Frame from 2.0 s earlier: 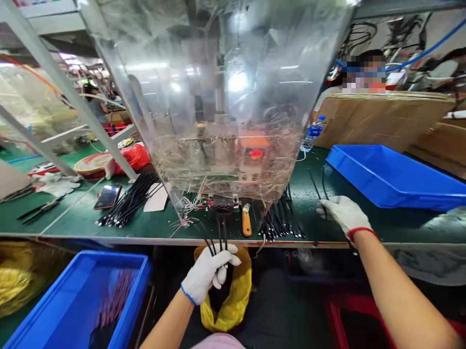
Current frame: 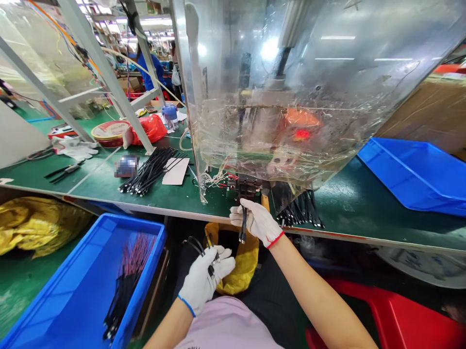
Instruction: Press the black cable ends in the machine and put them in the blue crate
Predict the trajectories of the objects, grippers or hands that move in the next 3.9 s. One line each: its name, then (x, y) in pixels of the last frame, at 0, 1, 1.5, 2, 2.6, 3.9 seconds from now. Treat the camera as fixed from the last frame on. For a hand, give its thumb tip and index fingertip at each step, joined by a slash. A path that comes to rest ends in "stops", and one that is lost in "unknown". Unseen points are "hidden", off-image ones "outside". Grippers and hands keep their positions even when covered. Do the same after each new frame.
bunch of black cables: (205, 254) (205, 272) (217, 273) (169, 275) (221, 219) (223, 241)
pair of black cables: (243, 223) (239, 217) (239, 217) (239, 217) (238, 213) (241, 234)
left hand: (215, 249)/(219, 249) (213, 284)/(210, 301) (219, 284)/(214, 302) (186, 290)/(185, 271) (243, 220)/(237, 208) (240, 255)/(240, 260)
right hand: (240, 200)/(240, 210) (228, 239)/(223, 243) unknown

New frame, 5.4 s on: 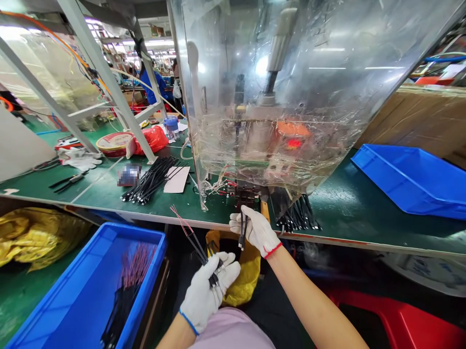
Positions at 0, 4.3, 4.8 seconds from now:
bunch of black cables: (203, 256) (219, 265) (221, 269)
left hand: (218, 257)/(222, 256) (224, 298)/(222, 306) (223, 297)/(221, 309)
right hand: (241, 207)/(239, 217) (230, 254)/(228, 257) unknown

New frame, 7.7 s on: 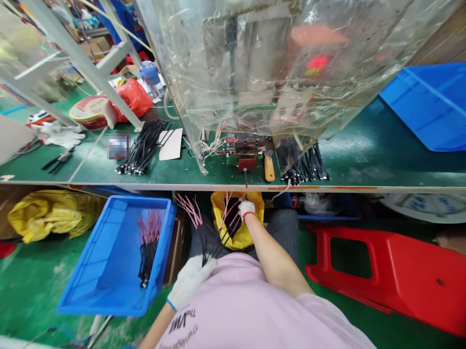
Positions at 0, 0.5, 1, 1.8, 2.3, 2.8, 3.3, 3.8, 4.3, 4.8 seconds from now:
bunch of black cables: (213, 238) (167, 248) (147, 254) hidden hidden hidden hidden hidden hidden hidden
pair of black cables: hidden hidden hidden hidden (309, 143) (396, 91) (247, 214) (248, 196) (245, 186) (243, 188)
left hand: (214, 260)/(210, 269) (188, 253)/(191, 258) (151, 268)/(148, 275) (239, 239)/(244, 243) (219, 234)/(221, 233) (234, 230)/(236, 230) (242, 230)/(244, 227) (250, 207)/(254, 210) (223, 219)/(226, 222) (224, 206)/(232, 207)

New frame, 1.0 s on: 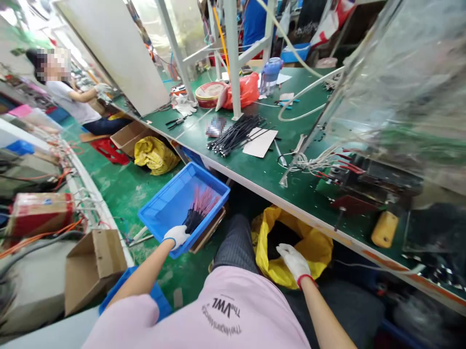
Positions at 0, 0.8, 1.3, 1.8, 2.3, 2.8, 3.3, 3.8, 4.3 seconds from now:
pair of black cables: hidden hidden outside hidden (318, 259) (340, 243) (338, 229) (334, 229) (328, 229)
left hand: (191, 231)/(187, 234) (288, 274)/(290, 282) (264, 250)/(264, 250) (286, 260)/(284, 260) (300, 269)/(299, 265) (341, 258)/(337, 263) (282, 242)/(281, 246) (292, 231)/(297, 236) (316, 229)/(324, 234)
right hand: (277, 248)/(277, 245) outside outside unknown

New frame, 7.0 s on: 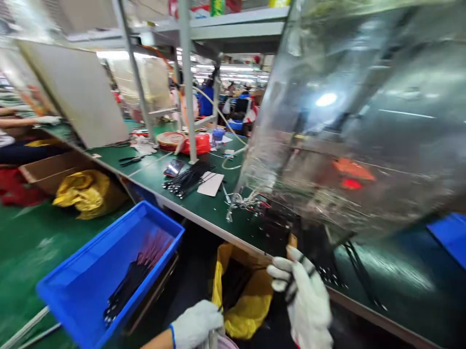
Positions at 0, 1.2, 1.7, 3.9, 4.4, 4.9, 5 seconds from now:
pair of black cables: (218, 312) (233, 263) (233, 268) (234, 290) (234, 301) (194, 286) (203, 273)
pair of black cables: (299, 276) (267, 255) (264, 252) (258, 245) stops
left hand: (225, 313)/(218, 318) (237, 266)/(242, 269) (236, 269)/(240, 274) unknown
right hand: (288, 259)/(288, 251) (266, 230)/(264, 243) (264, 230)/(261, 240) (253, 267)/(252, 276) unknown

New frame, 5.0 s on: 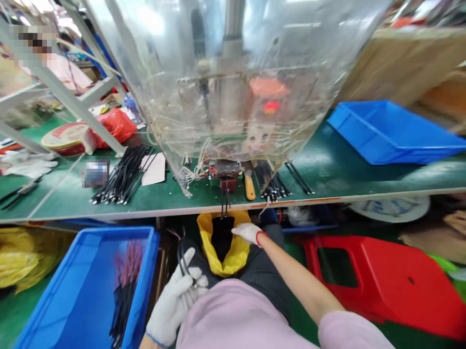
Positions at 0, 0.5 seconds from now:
pair of black cables: (183, 260) (203, 205)
pair of black cables: (299, 177) (296, 165)
left hand: (193, 274)/(193, 256) (228, 202)/(227, 196)
right hand: (235, 228)/(238, 227) (296, 165)/(298, 167)

